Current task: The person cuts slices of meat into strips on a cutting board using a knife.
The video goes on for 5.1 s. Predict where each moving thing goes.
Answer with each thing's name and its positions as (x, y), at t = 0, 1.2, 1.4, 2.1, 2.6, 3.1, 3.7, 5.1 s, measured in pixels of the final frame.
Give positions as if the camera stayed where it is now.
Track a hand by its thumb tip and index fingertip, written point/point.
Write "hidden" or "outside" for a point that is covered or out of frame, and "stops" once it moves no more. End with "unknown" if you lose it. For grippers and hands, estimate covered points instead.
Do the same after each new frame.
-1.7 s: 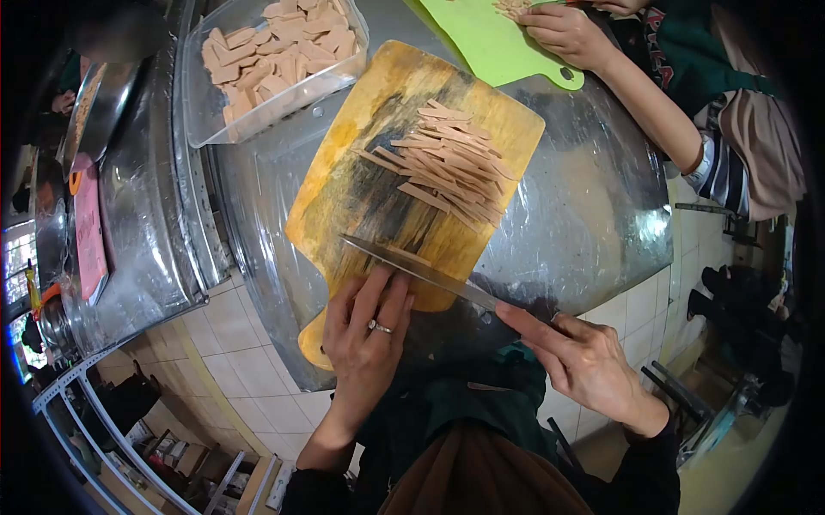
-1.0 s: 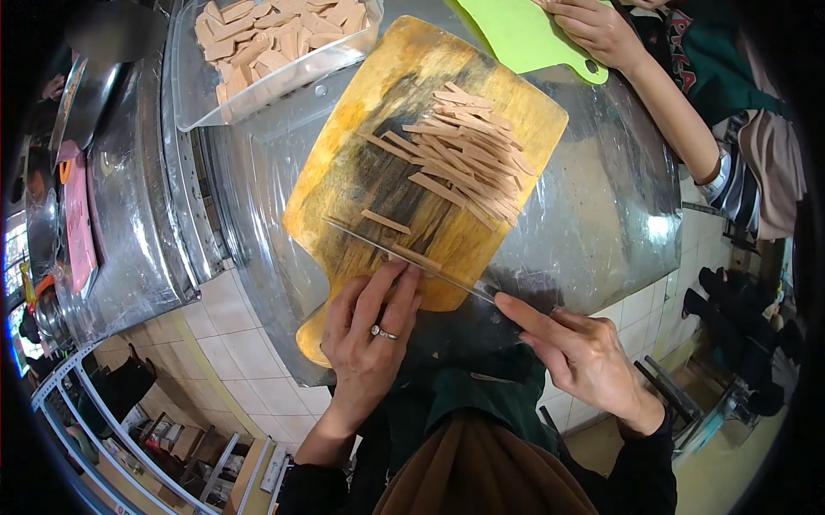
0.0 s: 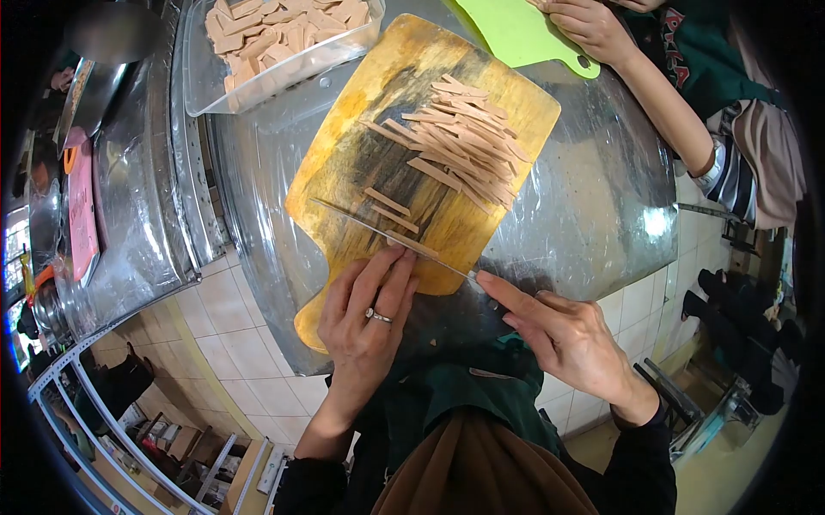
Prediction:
large kitchen knife with black handle: (432, 257) (424, 254) (433, 263) (410, 230) (423, 275) (475, 168) (525, 161) (520, 216)
left hand: (400, 279)/(407, 254) (403, 282)/(408, 256) (402, 282)/(404, 262) (401, 281)/(407, 256) (300, 286)/(297, 270) (224, 49)/(228, 29) (340, 4)/(321, 0) (383, 223)/(369, 213)
right hand: (510, 323)/(484, 271) (508, 318)/(482, 265) (511, 324)/(483, 274) (487, 291)/(455, 237) (505, 326)/(468, 286) (539, 235)/(516, 179) (573, 249)/(561, 190) (564, 296)/(554, 249)

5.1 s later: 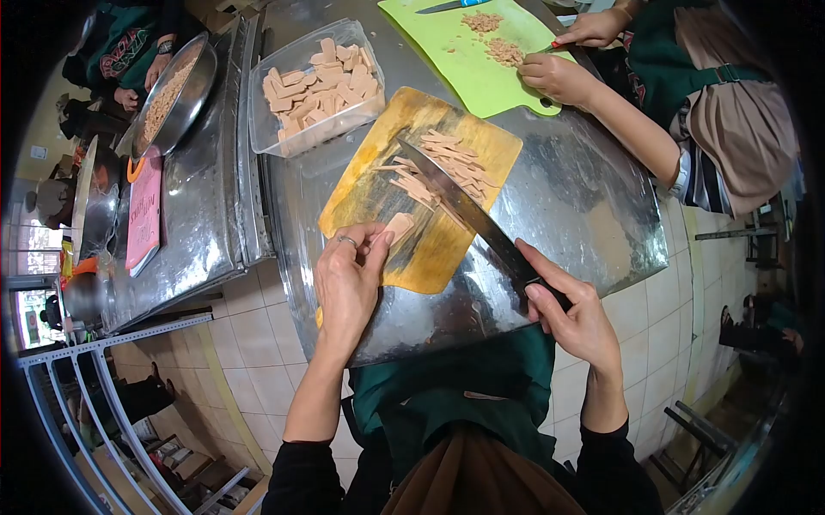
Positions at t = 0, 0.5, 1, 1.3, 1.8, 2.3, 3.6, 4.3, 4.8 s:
large kitchen knife with black handle: (485, 227) (482, 231) (484, 231) (481, 234) (476, 248) (473, 273) (443, 263) (442, 265) (447, 277)
pink meat slice: (397, 229) (400, 228) (401, 231) (399, 232) (397, 233) (401, 236) (410, 240) (411, 244) (412, 247)
left hand: (387, 238)/(379, 232) (394, 237)/(385, 231) (407, 248)/(387, 231) (407, 243)/(390, 220) (404, 242)/(387, 228) (394, 247)/(387, 239) (407, 275)/(407, 250) (404, 277)/(408, 251) (401, 282)/(408, 257)
right hand: (529, 289)/(517, 251) (527, 294)/(515, 258) (531, 296)/(518, 262) (528, 299)/(515, 264) (520, 313)/(510, 270) (525, 331)/(509, 287) (516, 322)/(481, 270) (516, 326)/(474, 272) (532, 336)/(478, 279)

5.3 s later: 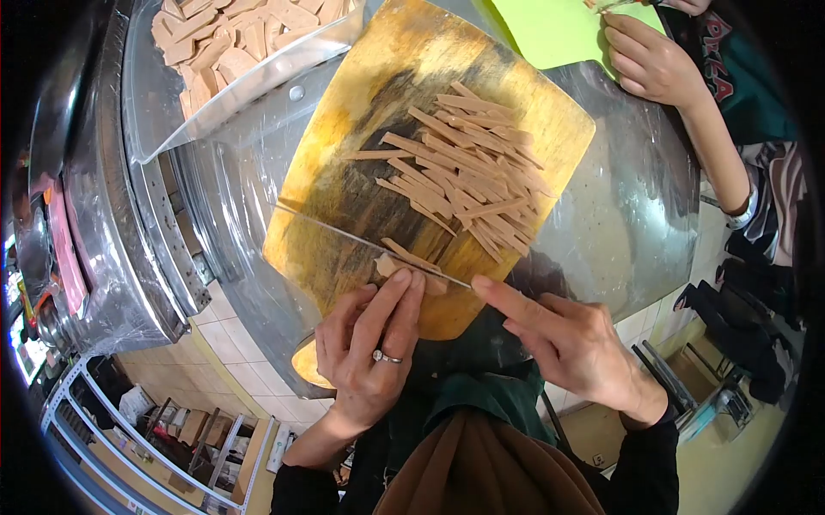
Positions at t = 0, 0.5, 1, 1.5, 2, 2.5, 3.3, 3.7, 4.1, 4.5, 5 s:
large kitchen knife with black handle: (423, 268) (448, 299) (447, 296) (439, 263) (454, 301) (437, 292) (452, 315) (448, 289) (496, 240) (528, 248) (515, 273)
left hand: (400, 309)/(416, 279) (401, 313)/(411, 287) (398, 317)/(412, 287) (394, 308)/(415, 278) (392, 308)/(406, 285) (390, 312)/(402, 293) (357, 316)/(351, 311) (326, 313)/(316, 302) (159, 185)/(157, 145) (299, 27)/outside (330, 266)/(300, 264)
right hand: (518, 332)/(478, 276) (544, 369)/(506, 327) (546, 367)/(498, 325) (519, 329)/(493, 278) (533, 360)/(511, 318) (533, 354)/(490, 314) (531, 369)/(504, 334) (528, 345)/(504, 312) (552, 319)/(538, 254) (569, 331)/(565, 272) (557, 350)/(556, 300)

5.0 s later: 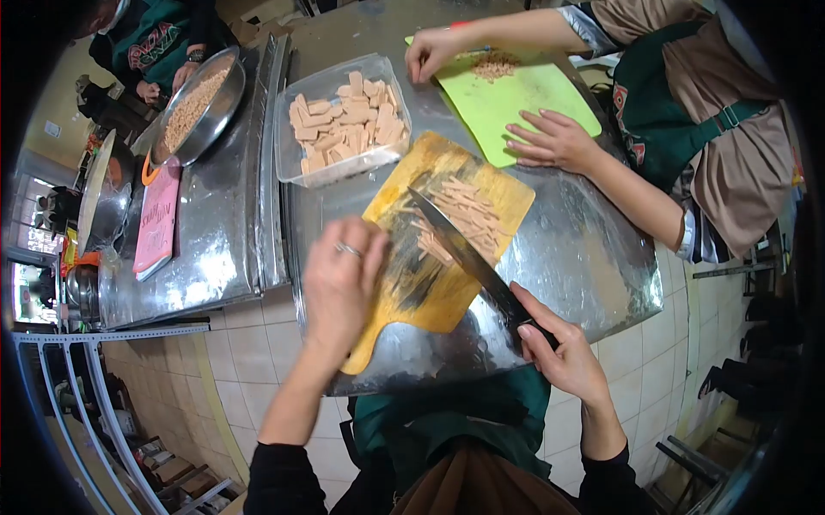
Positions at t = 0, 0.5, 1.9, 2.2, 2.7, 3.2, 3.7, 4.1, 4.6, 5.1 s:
large kitchen knife with black handle: (482, 270) (460, 304) (451, 313) (428, 292) (446, 304) (423, 286) (439, 299) (430, 300) (431, 278) (440, 302)
left hand: (381, 243)/(368, 235) (395, 299)/(394, 282) (418, 307)/(410, 283) (420, 309)/(412, 283) (421, 306)/(413, 282) (421, 304)/(412, 283) (419, 304)/(410, 285) (418, 306)/(408, 286) (414, 302)/(408, 286) (410, 305)/(409, 289)
right hand: (522, 332)/(512, 289) (506, 361)/(490, 320) (513, 379)/(482, 323) (486, 351)/(456, 296) (499, 358)/(478, 309) (480, 341)/(455, 292) (489, 354)/(469, 306) (491, 355)/(458, 307) (478, 326)/(457, 278) (489, 356)/(467, 311)

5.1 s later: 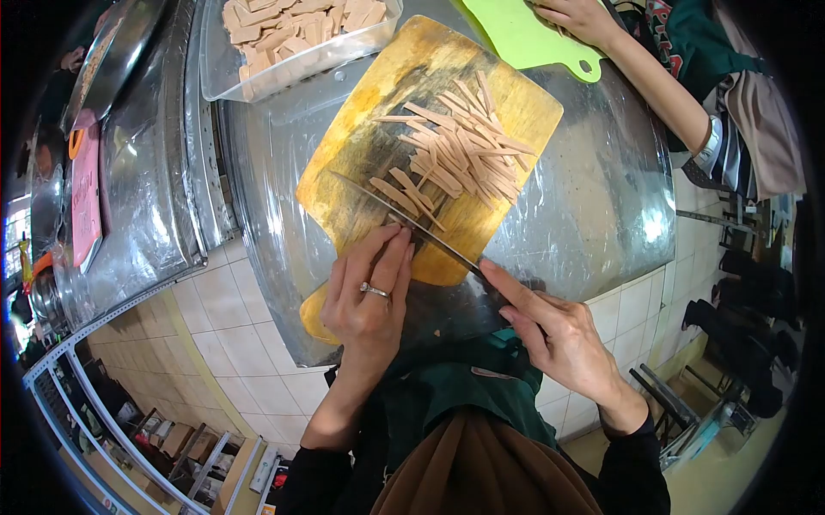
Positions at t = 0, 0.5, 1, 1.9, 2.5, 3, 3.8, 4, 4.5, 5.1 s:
large kitchen knife with black handle: (445, 246) (441, 252) (439, 247) (419, 196) (435, 253) (480, 172) (529, 178) (529, 181) (496, 245) (507, 240)
pink meat slice: hidden hidden hidden hidden hidden hidden hidden outside (402, 215) (406, 217)
left hand: (403, 250)/(402, 230) (399, 249)/(399, 232) (399, 250)/(401, 231) (400, 248)/(401, 232) (329, 265)/(323, 249) (249, 114)/(252, 94) (313, 2)/outside outside (393, 229)/(374, 213) outside
right hand: (508, 314)/(487, 261) (505, 318)/(483, 270) (504, 316)/(484, 266) (486, 267)/(459, 205) (501, 314)/(479, 266) (537, 244)/(517, 185) (566, 262)/(559, 202) (566, 268)/(560, 208) (537, 314)/(529, 260) (544, 317)/(541, 261)

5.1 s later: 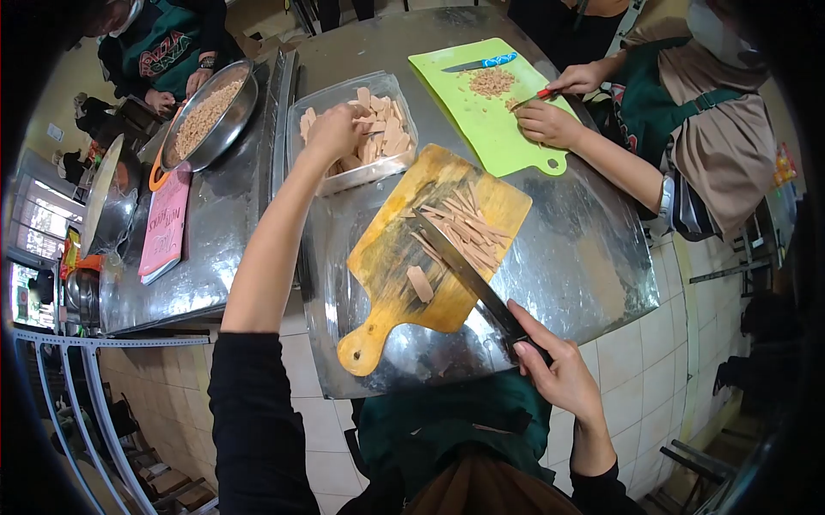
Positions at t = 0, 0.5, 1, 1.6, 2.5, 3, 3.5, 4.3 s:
large kitchen knife with black handle: (485, 291) (497, 289) (474, 303) (471, 306) (472, 308) (471, 303) (451, 309) (447, 315)
pink meat slice: hidden (341, 139) (414, 287) (420, 278) (419, 281) stops
left hand: (363, 126)/(364, 117) (360, 140)/(352, 129) (416, 301)/(400, 283) (425, 300)/(408, 262) (428, 300)/(406, 268) (429, 304)/(405, 270) (415, 306)/(408, 282) (418, 312)/(412, 285)
right hand: (518, 347)/(511, 305) (527, 347)/(521, 305) (509, 365)/(504, 321) (513, 358)/(498, 317) (514, 354)/(497, 315) (515, 351)/(497, 309) (510, 374)/(482, 324) (509, 379)/(478, 323)

